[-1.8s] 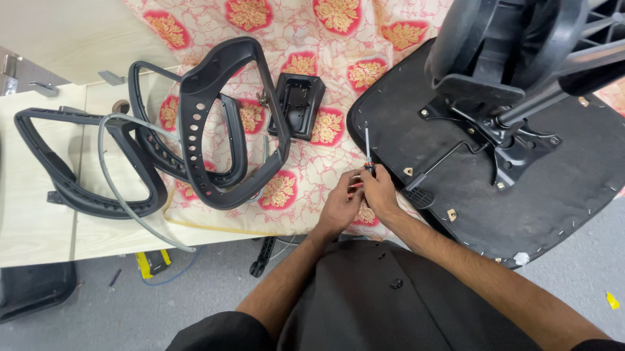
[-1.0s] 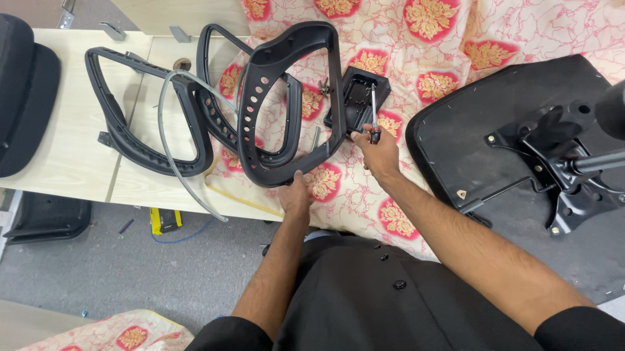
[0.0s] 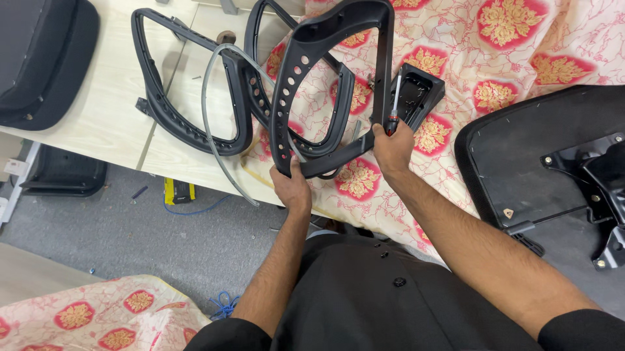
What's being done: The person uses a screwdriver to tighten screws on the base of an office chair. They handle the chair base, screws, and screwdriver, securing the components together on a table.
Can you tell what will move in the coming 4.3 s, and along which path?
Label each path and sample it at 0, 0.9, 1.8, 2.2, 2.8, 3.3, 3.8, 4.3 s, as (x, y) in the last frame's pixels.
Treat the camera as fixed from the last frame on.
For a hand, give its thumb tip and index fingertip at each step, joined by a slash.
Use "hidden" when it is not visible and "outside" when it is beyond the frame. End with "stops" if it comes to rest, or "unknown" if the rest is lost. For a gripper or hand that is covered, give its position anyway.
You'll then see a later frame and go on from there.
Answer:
red and black screwdriver: (394, 113) (328, 55) (395, 117) (399, 142) (408, 156) (393, 141) (373, 138) (379, 151)
black perforated armrest frame: (330, 86) (265, 71) (268, 73) stops
metal screw: hidden hidden (375, 147) (375, 147) (375, 147) (378, 152) (348, 161) (362, 168)
left hand: (294, 157)/(284, 163) (258, 144)/(256, 158) (283, 147)/(275, 155) (344, 171)/(341, 174) (359, 165)/(365, 155) (371, 161)/(373, 155) (357, 161)/(357, 156) (371, 168)/(372, 162)
right hand: (376, 126)/(380, 131) (319, 74)/(326, 80) (382, 126)/(381, 126) (390, 152)/(390, 150) (400, 167)/(398, 164) (388, 153)/(388, 149) (371, 151)/(375, 145) (384, 163)/(390, 160)

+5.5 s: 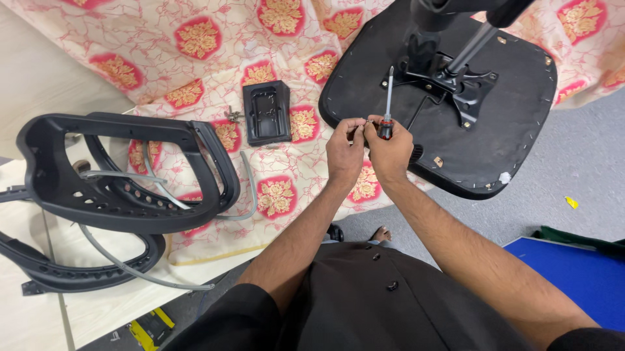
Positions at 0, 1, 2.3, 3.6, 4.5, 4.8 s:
red and black screwdriver: (388, 113) (455, 107) (456, 151) (450, 158) (467, 149) (484, 137)
metal screw: (362, 125) hidden (433, 168) hidden (437, 167) (442, 165)
left hand: (361, 128)/(363, 123) (431, 119)/(431, 119) (423, 176)/(418, 167) (437, 171)/(434, 168) (444, 173)/(442, 165) (445, 168)/(440, 156)
right hand: (368, 123)/(371, 121) (440, 116)/(441, 117) (446, 161)/(447, 156) (436, 166)/(448, 174) (465, 165)/(475, 143) (482, 151)/(501, 133)

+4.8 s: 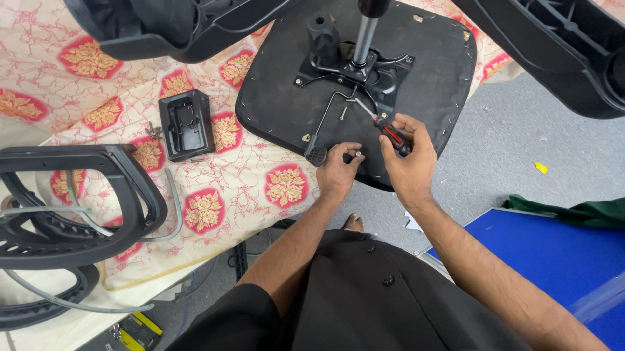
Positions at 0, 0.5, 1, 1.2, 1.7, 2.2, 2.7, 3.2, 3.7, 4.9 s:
red and black screwdriver: (383, 125) (384, 131) (370, 139) (369, 140) (366, 135) (363, 131) (363, 126) (364, 117) (367, 116) (365, 109)
left hand: (364, 158)/(358, 145) (360, 158)/(356, 146) (353, 162)/(356, 152) (353, 162)/(357, 151) (359, 167)/(359, 152) (361, 150)/(359, 136) (364, 139)/(361, 113) (364, 131)/(358, 94) (372, 134)/(361, 89) (361, 125)/(357, 88)
right hand: (382, 139)/(398, 118) (378, 133)/(406, 99) (365, 140)/(384, 114) (362, 141)/(380, 115) (382, 133)/(375, 109) (365, 138)/(367, 113) (367, 130)/(370, 108) (368, 121)/(372, 98) (364, 122)/(372, 99) (365, 115)/(369, 88)

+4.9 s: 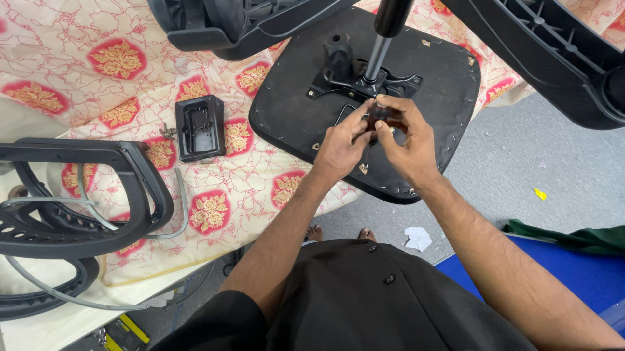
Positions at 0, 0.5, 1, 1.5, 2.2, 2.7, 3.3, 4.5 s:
left hand: (371, 134)/(369, 100) (371, 131)/(369, 98) (373, 132)/(374, 110) (367, 141)/(354, 98) (376, 142)/(367, 100) (371, 136)/(359, 90) (368, 145)/(359, 104) (371, 141)/(373, 123)
right hand: (377, 125)/(382, 99) (371, 121)/(374, 94) (374, 124)/(380, 97) (371, 126)/(369, 98) (375, 132)/(378, 102) (370, 132)/(374, 103) (364, 128)/(375, 107) (377, 135)/(380, 104)

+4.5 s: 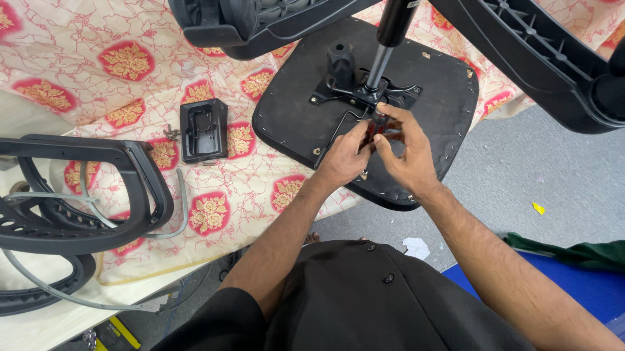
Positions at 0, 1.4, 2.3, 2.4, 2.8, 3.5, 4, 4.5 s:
red and black screwdriver: (376, 132) (341, 123) (347, 123) (347, 123) (352, 126) (357, 127) (376, 123) (382, 125)
left hand: (373, 143)/(375, 126) (347, 129)/(347, 117) (354, 129)/(354, 119) (354, 130)/(355, 119) (359, 132)/(360, 120) (362, 137)/(358, 118) (375, 132)/(381, 113) (380, 139)/(388, 112)
right hand: (379, 137)/(383, 107) (362, 173)/(359, 169) (358, 178)/(355, 169) (357, 176)/(361, 169) (359, 177)/(365, 173) (357, 180)/(368, 174) (379, 140)/(393, 102) (383, 135)/(390, 98)

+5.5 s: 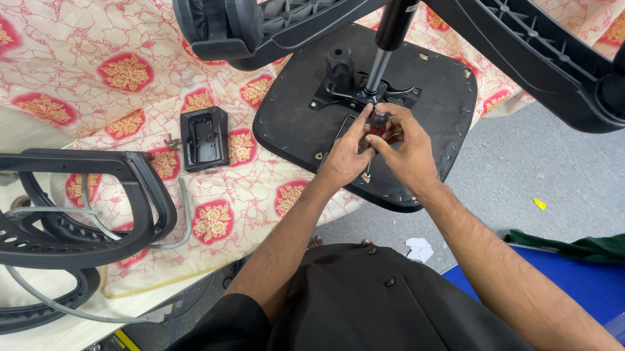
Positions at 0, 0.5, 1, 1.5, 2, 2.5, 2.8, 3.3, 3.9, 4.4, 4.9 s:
red and black screwdriver: (376, 131) (373, 130) (376, 129) (382, 129) (381, 132) (380, 131) (381, 130) (386, 131) (389, 136) (380, 133) (382, 137)
left hand: (375, 148)/(367, 106) (374, 141)/(373, 110) (374, 148)/(371, 109) (375, 148)/(374, 112) (377, 143)/(381, 119) (376, 145)/(371, 110) (381, 146)/(381, 119) (377, 149)/(384, 122) (380, 154)/(385, 122) (380, 148)/(383, 128) (379, 150)/(385, 121)
right hand: (371, 139)/(380, 107) (369, 136)/(378, 109) (376, 136)/(383, 108) (374, 137)/(390, 113) (377, 136)/(389, 111) (372, 137)/(387, 115) (378, 133)/(391, 112) (377, 132)/(394, 116) (378, 139)/(399, 122) (381, 139)/(389, 118) (378, 144)/(389, 126)

